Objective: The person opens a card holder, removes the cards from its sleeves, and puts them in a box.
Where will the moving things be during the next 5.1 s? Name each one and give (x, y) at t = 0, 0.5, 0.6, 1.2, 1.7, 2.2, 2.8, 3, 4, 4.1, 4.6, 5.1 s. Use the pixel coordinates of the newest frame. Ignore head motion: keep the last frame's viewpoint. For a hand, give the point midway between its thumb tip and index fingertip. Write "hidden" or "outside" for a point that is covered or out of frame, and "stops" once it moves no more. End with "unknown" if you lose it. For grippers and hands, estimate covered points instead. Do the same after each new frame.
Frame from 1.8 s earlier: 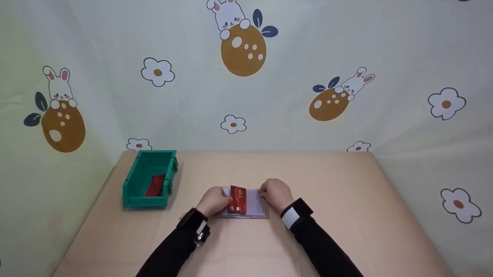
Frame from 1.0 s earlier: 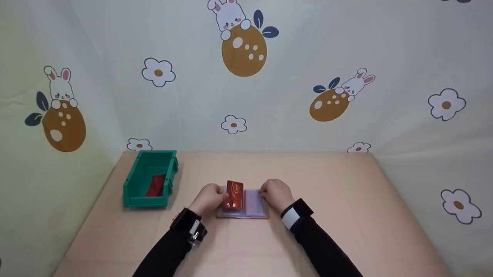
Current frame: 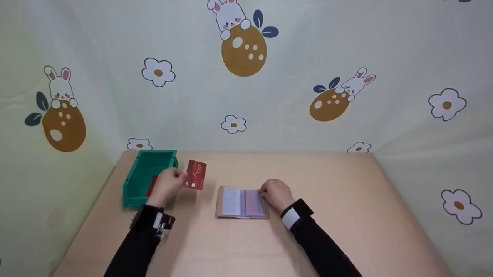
red VIP card: (196, 175) (165, 168) (161, 169) (155, 173) (156, 186) stops
left hand: (182, 178) (151, 171) (146, 172) (142, 177) (143, 176) (150, 176) (202, 185) (215, 191) (222, 201) stops

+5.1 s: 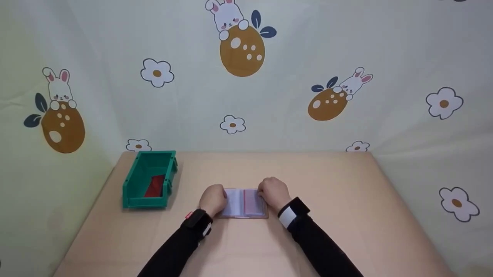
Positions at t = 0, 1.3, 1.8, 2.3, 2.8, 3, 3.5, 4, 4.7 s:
left hand: (222, 201) (220, 203) (221, 202) (222, 201) (221, 201) (221, 201) (221, 201) (230, 198) (236, 206)
right hand: (256, 196) (245, 198) (243, 200) stops

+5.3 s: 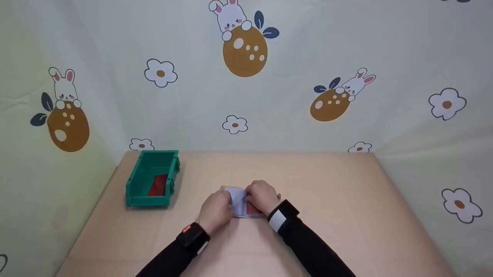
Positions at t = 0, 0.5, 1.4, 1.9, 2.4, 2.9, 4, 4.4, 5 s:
left hand: (227, 210) (220, 210) (220, 213) (220, 212) (221, 211) (221, 212) (220, 208) (232, 203) (239, 204)
right hand: (243, 198) (244, 198) (244, 198) (244, 198) (260, 194) (259, 202) stops

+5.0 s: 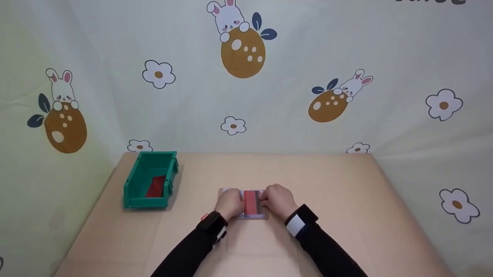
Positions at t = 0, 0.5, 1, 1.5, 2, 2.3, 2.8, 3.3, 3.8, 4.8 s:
red and white card with magnetic stripe: (253, 202) (252, 202) (251, 202) (246, 201) (240, 200) (239, 195) (238, 189) (218, 178) (177, 169) (151, 173)
left hand: (237, 205) (240, 206) (240, 205) (232, 205) (226, 204) (222, 198) (224, 194) (203, 181) (163, 174) (136, 179)

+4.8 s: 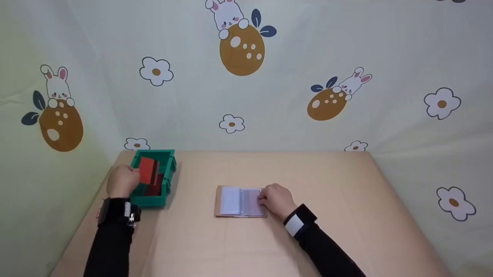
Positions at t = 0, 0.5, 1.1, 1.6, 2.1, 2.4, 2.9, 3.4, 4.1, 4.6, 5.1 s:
red and white card with magnetic stripe: (149, 172) (152, 183) stops
left hand: (134, 177) (138, 178) (137, 178) (155, 173) (194, 186) (212, 197) (221, 205) stops

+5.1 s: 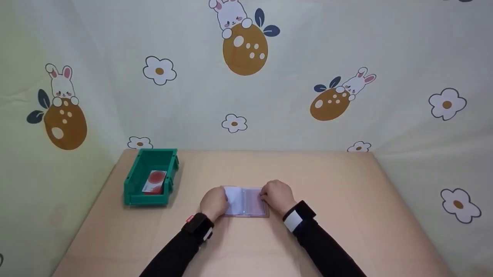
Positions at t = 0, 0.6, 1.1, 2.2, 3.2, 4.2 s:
right hand: (258, 198) (251, 198) (244, 201) (240, 200) stops

